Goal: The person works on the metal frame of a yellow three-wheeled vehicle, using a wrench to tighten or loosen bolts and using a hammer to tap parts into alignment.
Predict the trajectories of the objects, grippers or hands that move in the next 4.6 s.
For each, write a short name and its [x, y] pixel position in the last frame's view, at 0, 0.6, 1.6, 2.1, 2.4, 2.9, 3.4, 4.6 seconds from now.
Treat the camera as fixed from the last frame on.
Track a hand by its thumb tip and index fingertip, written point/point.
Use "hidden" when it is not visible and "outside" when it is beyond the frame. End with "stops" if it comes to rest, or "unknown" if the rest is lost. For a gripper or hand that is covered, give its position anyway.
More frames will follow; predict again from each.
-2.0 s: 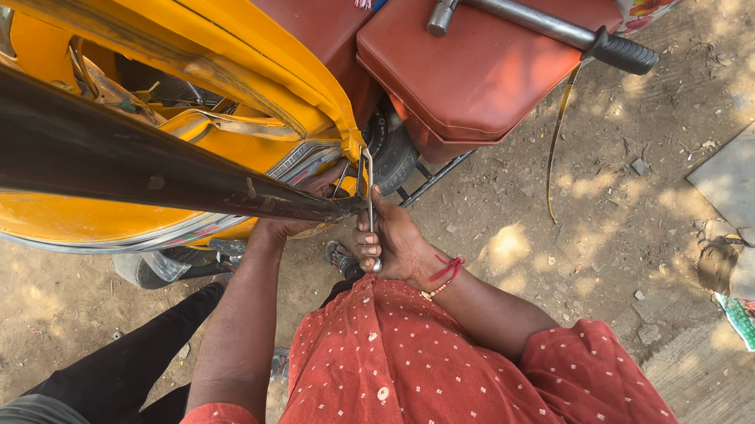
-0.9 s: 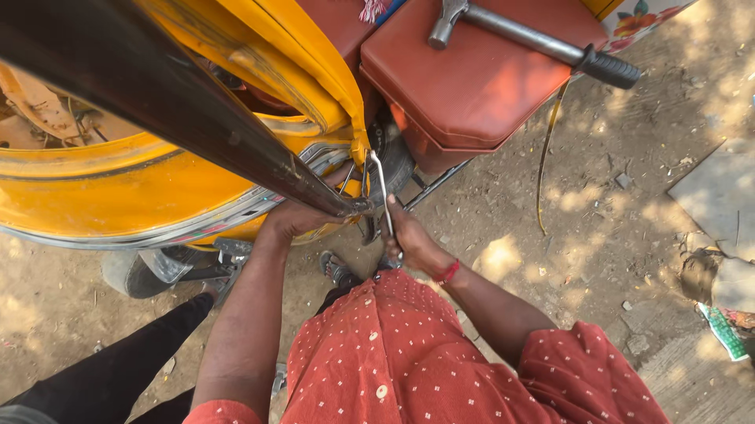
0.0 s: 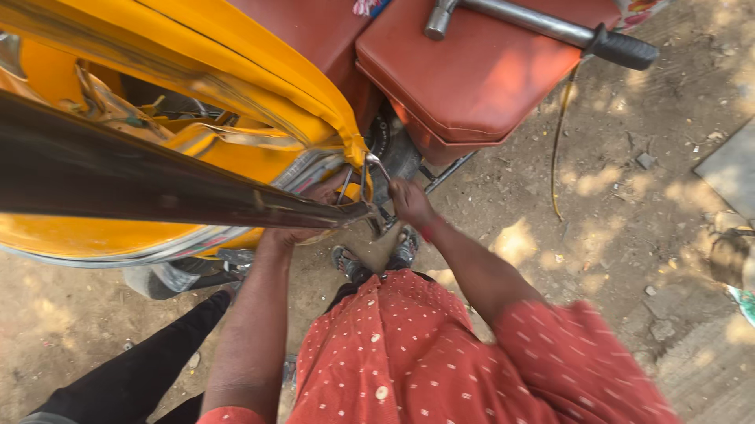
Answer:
long silver ring wrench: [387, 177] [385, 208] [378, 214] [386, 182] [392, 189] [391, 212] [385, 192] [391, 203]
left hand: [357, 212]/[365, 168] [351, 211]/[359, 161] [349, 197]/[359, 162] [341, 208]/[352, 169] [353, 226]/[352, 162] [354, 229]/[351, 159] [349, 212]/[354, 170] [300, 182]/[317, 171]
right hand: [391, 177]/[390, 194] [394, 196]/[391, 234] [389, 200]/[379, 235] [390, 172]/[380, 184] [386, 152]/[383, 174] [385, 151]/[381, 179] stops

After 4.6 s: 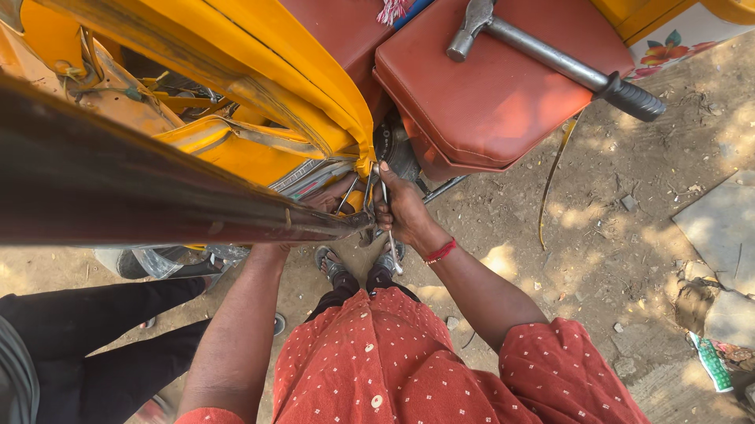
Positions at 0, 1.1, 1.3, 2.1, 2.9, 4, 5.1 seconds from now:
long silver ring wrench: [388, 219] [386, 211] [388, 218] [385, 212] [377, 194] [402, 144] [401, 206]
left hand: [298, 185]/[315, 175] [294, 191]/[293, 185] [289, 195]/[288, 190] [300, 193]/[298, 185] [287, 208]/[287, 203] [348, 229]/[354, 207] [356, 235]/[371, 198]
right hand: [386, 161]/[381, 197] [386, 166]/[383, 200] [387, 164]/[383, 198] [389, 170]/[384, 199] [384, 170]/[378, 191] [401, 147]/[407, 164] [391, 163]/[384, 164]

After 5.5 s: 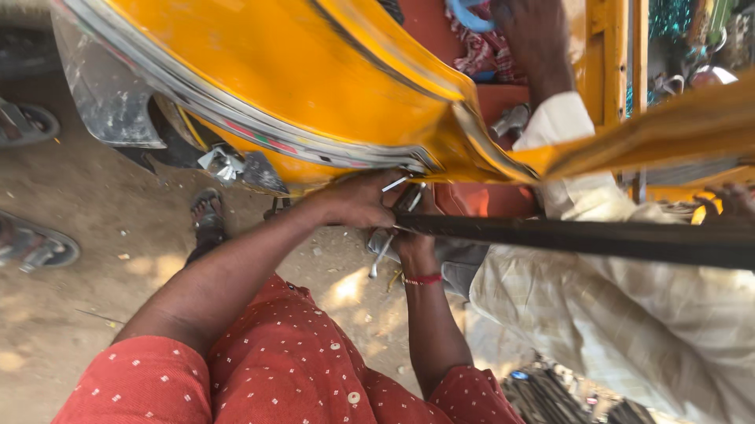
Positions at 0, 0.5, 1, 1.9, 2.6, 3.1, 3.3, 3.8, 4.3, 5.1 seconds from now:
long silver ring wrench: [392, 236] [411, 252] [417, 250] [398, 200] [384, 241] [386, 211] [390, 246] [365, 230] [379, 229] [382, 188]
short silver wrench: [395, 184] hidden hidden [388, 187] [384, 186] [384, 189] [386, 188] [386, 187] [373, 189] [389, 184]
left hand: [391, 223]/[412, 178] [396, 215]/[413, 183] [408, 214]/[415, 189] [380, 219]/[413, 186] [371, 218]/[403, 177] [372, 222]/[406, 183] [374, 220]/[412, 180] [372, 220]/[414, 177] [367, 216]/[401, 195] [369, 218]/[417, 180]
right hand: [429, 185]/[412, 186] [438, 191]/[423, 206] [441, 192]/[425, 192] [413, 178]/[401, 175] [422, 180]/[401, 185] [422, 180]/[412, 179] [403, 185]/[403, 185] [404, 182]/[390, 179] [409, 182]/[393, 180] [403, 189]/[391, 173]

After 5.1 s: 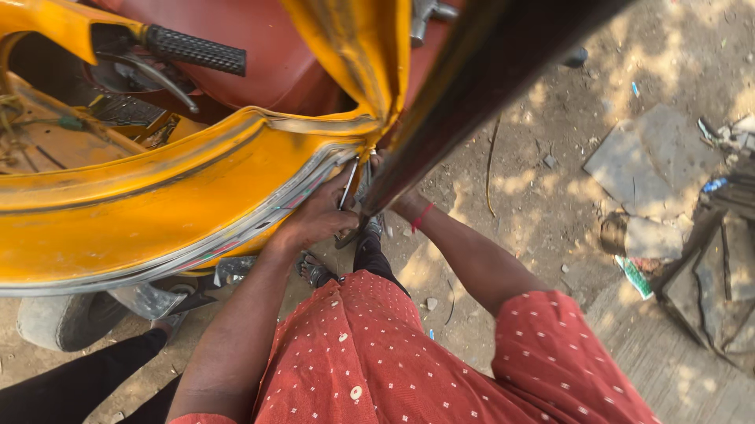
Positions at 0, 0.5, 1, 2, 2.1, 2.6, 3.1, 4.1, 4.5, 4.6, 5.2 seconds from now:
long silver ring wrench: [375, 171] [388, 213] [389, 220] [388, 204] [388, 207] [394, 203] [382, 164] [390, 206] [393, 170] [393, 164] [399, 202]
left hand: [355, 222]/[369, 158] [358, 221]/[371, 170] [358, 220]/[368, 164] [357, 224]/[358, 153] stops
right hand: [390, 157]/[373, 152] [378, 164]/[370, 171] [374, 177]/[368, 163] [384, 225]/[386, 193] [382, 226]/[384, 188] [389, 218]/[387, 219] [379, 196]/[385, 185] [382, 221]/[396, 229] [391, 213]/[391, 200] [386, 204]/[387, 194] [395, 222]/[395, 202]

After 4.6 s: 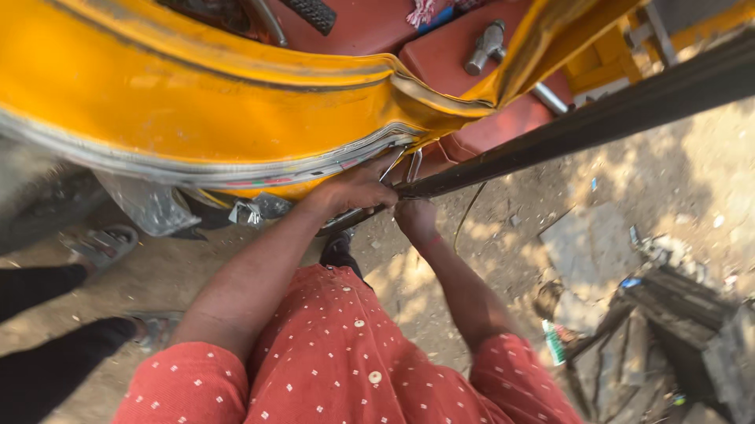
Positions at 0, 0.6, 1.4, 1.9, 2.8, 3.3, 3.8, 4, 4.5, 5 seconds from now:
long silver ring wrench: [415, 170] [419, 203] [407, 167] [411, 194] [399, 172] [413, 200] [411, 203] [411, 201] [418, 152] [410, 202]
left hand: [396, 203]/[410, 146] [393, 201]/[403, 145] [393, 202]/[405, 143] [385, 202]/[404, 152] [380, 203]/[389, 188] [383, 200]/[393, 181] [384, 202]/[394, 178] [385, 204]/[385, 148] [386, 204]/[392, 143] [386, 203]/[392, 144]
right hand: [396, 204]/[399, 195] [411, 220]/[415, 202] [389, 199]/[393, 197] [401, 218]/[406, 206] [397, 179]/[402, 177] [424, 147]/[412, 162] [423, 137]/[415, 155] stops

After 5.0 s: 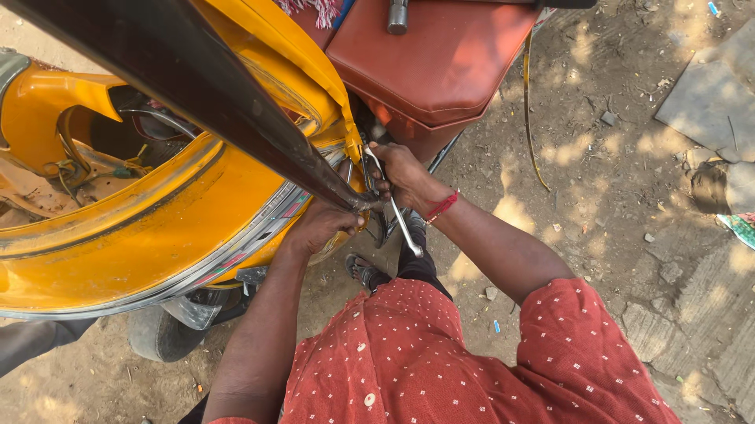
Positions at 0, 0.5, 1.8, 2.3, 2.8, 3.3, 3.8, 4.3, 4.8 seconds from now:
long silver ring wrench: [393, 203] [396, 199] [394, 198] [373, 152] [404, 194] [425, 195] [418, 158] [426, 193] [420, 192]
left hand: [357, 222]/[346, 160] [363, 225]/[346, 158] [363, 222]/[349, 160] [365, 223]/[358, 182] [363, 216]/[354, 152] [372, 199]/[359, 150] [367, 199]/[356, 163] [371, 187]/[366, 167] [375, 179]/[372, 154]
right hand: [372, 141]/[372, 158] [375, 142]/[378, 158] [374, 141]/[377, 153] [373, 145]/[377, 150] [385, 144]/[378, 151] [393, 136]/[389, 148] [418, 119]/[400, 128] [397, 128]/[387, 146] [395, 128]/[385, 144]

